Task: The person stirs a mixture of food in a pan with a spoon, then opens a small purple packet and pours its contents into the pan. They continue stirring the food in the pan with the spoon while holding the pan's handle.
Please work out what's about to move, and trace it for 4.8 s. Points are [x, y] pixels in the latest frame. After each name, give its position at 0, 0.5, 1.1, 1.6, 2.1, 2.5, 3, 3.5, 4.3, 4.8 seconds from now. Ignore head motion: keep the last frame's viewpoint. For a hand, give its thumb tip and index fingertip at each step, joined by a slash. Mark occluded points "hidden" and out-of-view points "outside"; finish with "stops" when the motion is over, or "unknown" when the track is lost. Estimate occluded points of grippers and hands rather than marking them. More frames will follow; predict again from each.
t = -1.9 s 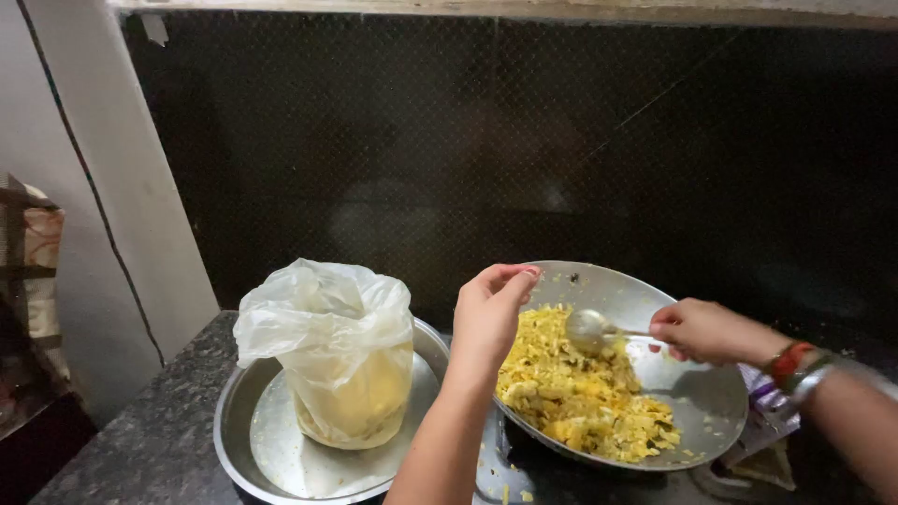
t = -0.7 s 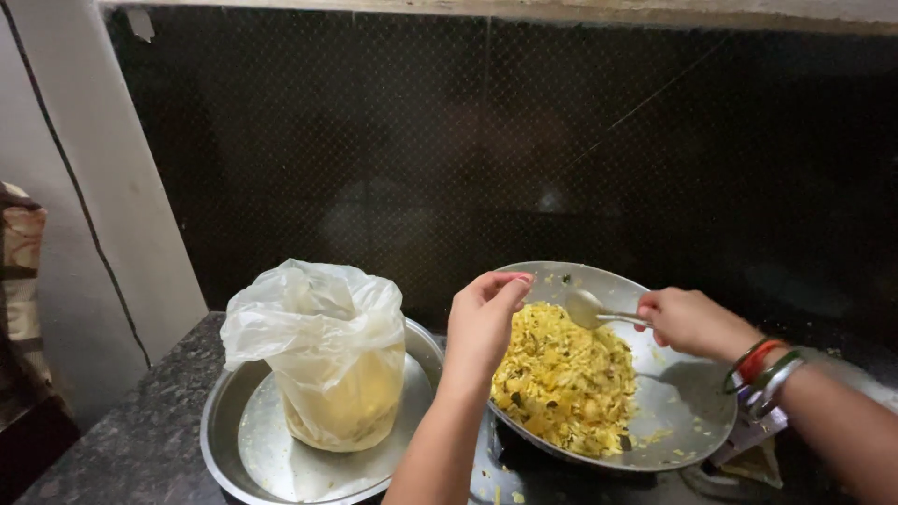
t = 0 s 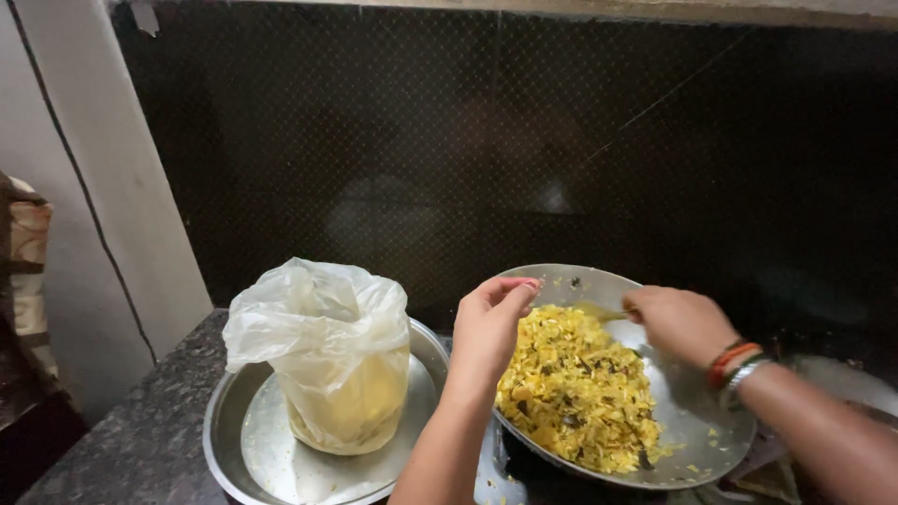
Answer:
metal spoon: [612, 314] [559, 378] [605, 335] [652, 325] [632, 386] [619, 320] [684, 324] [553, 320] [707, 403] [588, 387]
metal pan with yellow food: [623, 375] [632, 374] [626, 373] [626, 383] [643, 376] [637, 375] [604, 343] [619, 369] [623, 366] [641, 375]
left hand: [529, 288]/[536, 285] [523, 281]/[531, 284] [532, 289]/[537, 287] [549, 307]/[551, 305] [536, 310]/[537, 308] [516, 299]/[522, 298] [515, 287]/[521, 287] [493, 298]/[502, 299] [538, 309]/[543, 308] [542, 315]/[546, 315]
right hand: [643, 314]/[634, 312] [622, 365]/[583, 359] [644, 349]/[632, 334] [700, 333]/[669, 317] [637, 387]/[639, 393] [665, 327]/[666, 343] [711, 329]/[718, 326] [600, 318]/[569, 315] [740, 383]/[723, 389] [633, 382]/[628, 398]

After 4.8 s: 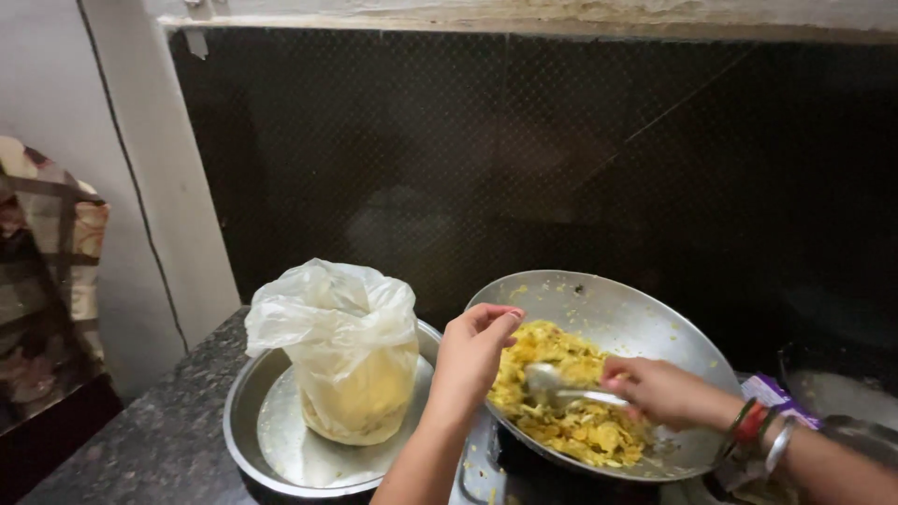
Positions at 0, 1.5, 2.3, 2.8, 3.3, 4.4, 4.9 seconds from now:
metal spoon: [568, 389] [549, 390] [602, 363] [614, 349] [648, 364] [606, 380] [616, 328]
left hand: [514, 315]/[521, 315] [494, 310]/[504, 309] [508, 314]/[516, 314] [504, 314]/[513, 314] [503, 314]/[512, 313] [522, 313]/[528, 314] [508, 314]/[517, 311]
right hand: [611, 386]/[607, 401] [620, 379]/[562, 376] [651, 349]/[627, 349] [648, 349]/[620, 341] [689, 359]/[667, 355] [646, 375]/[637, 373] [649, 339]/[638, 332]

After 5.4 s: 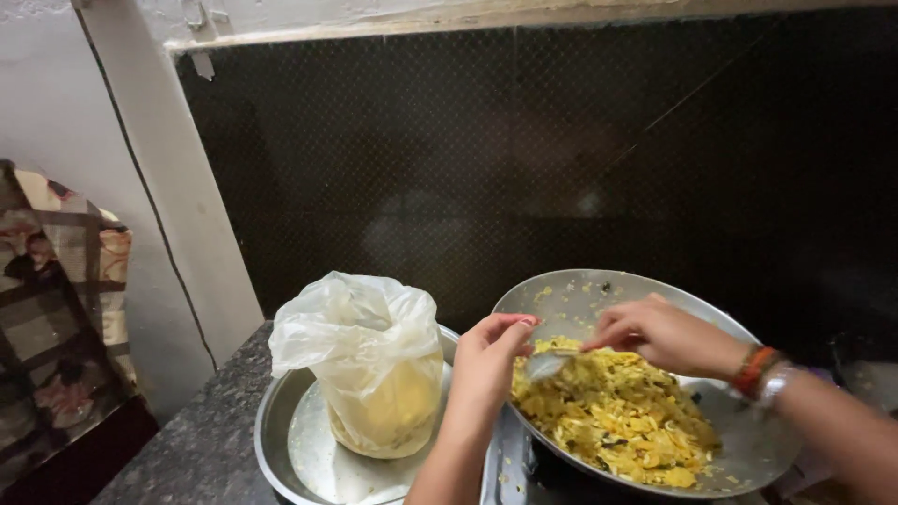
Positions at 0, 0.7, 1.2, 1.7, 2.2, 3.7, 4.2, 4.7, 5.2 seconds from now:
metal spoon: [560, 359] [632, 352] [647, 363] [627, 370] [668, 334] [698, 341] [620, 370] [665, 357] [654, 371]
metal pan with yellow food: [647, 383] [644, 380] [633, 379] stops
left hand: [523, 322]/[533, 322] [539, 324]/[548, 322] [550, 323]/[556, 322] [546, 320]/[553, 322] [555, 323]/[562, 320] [563, 329]/[569, 327] [565, 328]/[569, 326] [560, 327]/[562, 324] [479, 291]/[498, 284]
right hand: [622, 343]/[575, 344] [694, 347]/[666, 343] [676, 364]/[680, 362] [664, 381]/[663, 377] [701, 330]/[715, 327] [711, 315]/[718, 324] [641, 340]/[640, 349] [691, 335]/[695, 346] [677, 346]/[683, 357]

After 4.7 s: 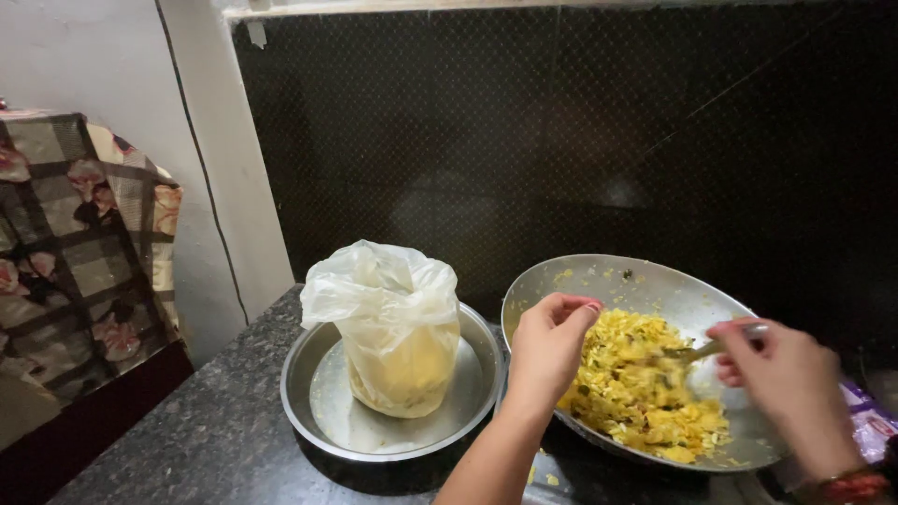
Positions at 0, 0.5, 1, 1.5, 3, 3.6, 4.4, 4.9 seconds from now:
metal spoon: [695, 352] [681, 365] [639, 308] [701, 313] [716, 327] [651, 388] [703, 352] [596, 304]
left hand: [591, 308]/[592, 307] [511, 267]/[530, 262] [518, 274]/[534, 268] [525, 277]/[541, 272] [548, 281]/[553, 275] [552, 286]/[556, 277] [538, 283]/[545, 276] [500, 272]/[519, 270]
right hand: [725, 331]/[728, 344] [709, 341]/[714, 354] [662, 295]/[663, 297] [737, 304]/[735, 304] [770, 348]/[760, 329] [676, 396]/[666, 394] [765, 361]/[749, 356] [648, 313]/[624, 305]

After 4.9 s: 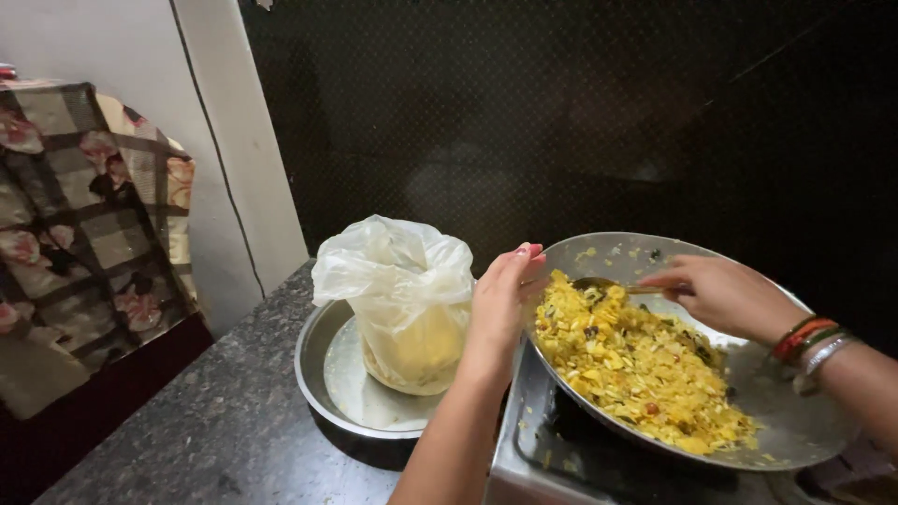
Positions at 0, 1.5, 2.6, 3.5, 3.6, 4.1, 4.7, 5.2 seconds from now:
metal spoon: [617, 288] [701, 291] [697, 340] [677, 337] [692, 312] [738, 323] [626, 292] [683, 330]
left hand: [520, 253]/[539, 251] [543, 267]/[553, 261] [569, 268]/[573, 258] [573, 269]/[579, 259] [574, 268]/[579, 259] [575, 274]/[581, 265] [520, 262]/[536, 257] [534, 264]/[549, 262]
right hand: [673, 298]/[647, 288] [757, 305]/[743, 288] [745, 335]/[732, 327] [731, 344]/[730, 363] [749, 327]/[746, 346] [804, 332]/[800, 329] [679, 293]/[635, 287] [761, 298]/[720, 305]

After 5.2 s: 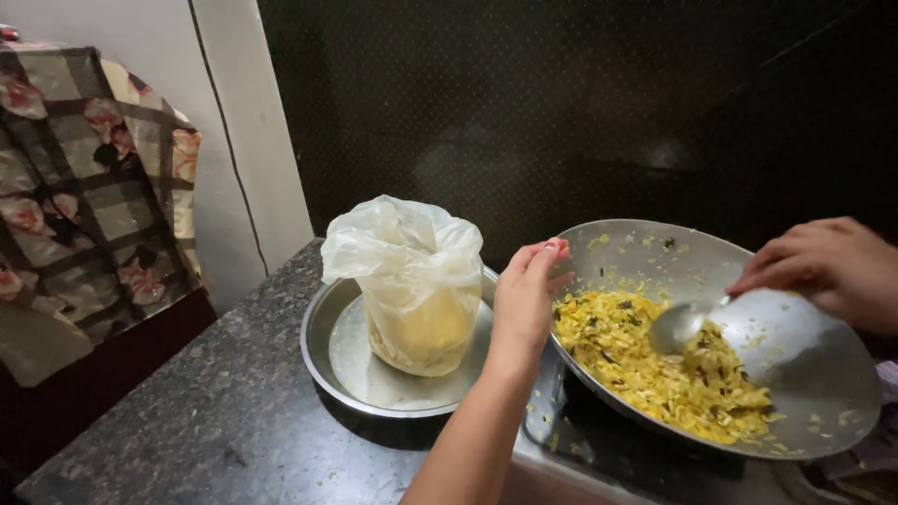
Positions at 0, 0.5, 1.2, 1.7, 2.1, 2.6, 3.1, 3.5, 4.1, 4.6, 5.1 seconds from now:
metal spoon: [693, 318] [642, 280] [694, 341] [698, 321] [753, 288] [728, 370] [717, 294] [700, 343] [769, 299] [674, 343] [711, 331]
left hand: [547, 247]/[561, 245] [542, 246]/[556, 242] [562, 248]/[573, 244] [575, 244]/[587, 241] [576, 243]/[588, 242] [580, 246]/[589, 245] [579, 248]/[589, 246] [585, 251]/[593, 247] [585, 247]/[592, 242] [588, 250]/[594, 245] [594, 254]/[603, 250]
right hand: [776, 288]/[733, 295] [698, 279]/[665, 272] [761, 302]/[719, 314] [766, 327]/[738, 312] [823, 319]/[792, 285] [739, 371]/[745, 384] [780, 309]/[780, 316] [756, 348]/[759, 346] [812, 319]/[813, 305] [697, 343]/[697, 350] [772, 336]/[774, 355]

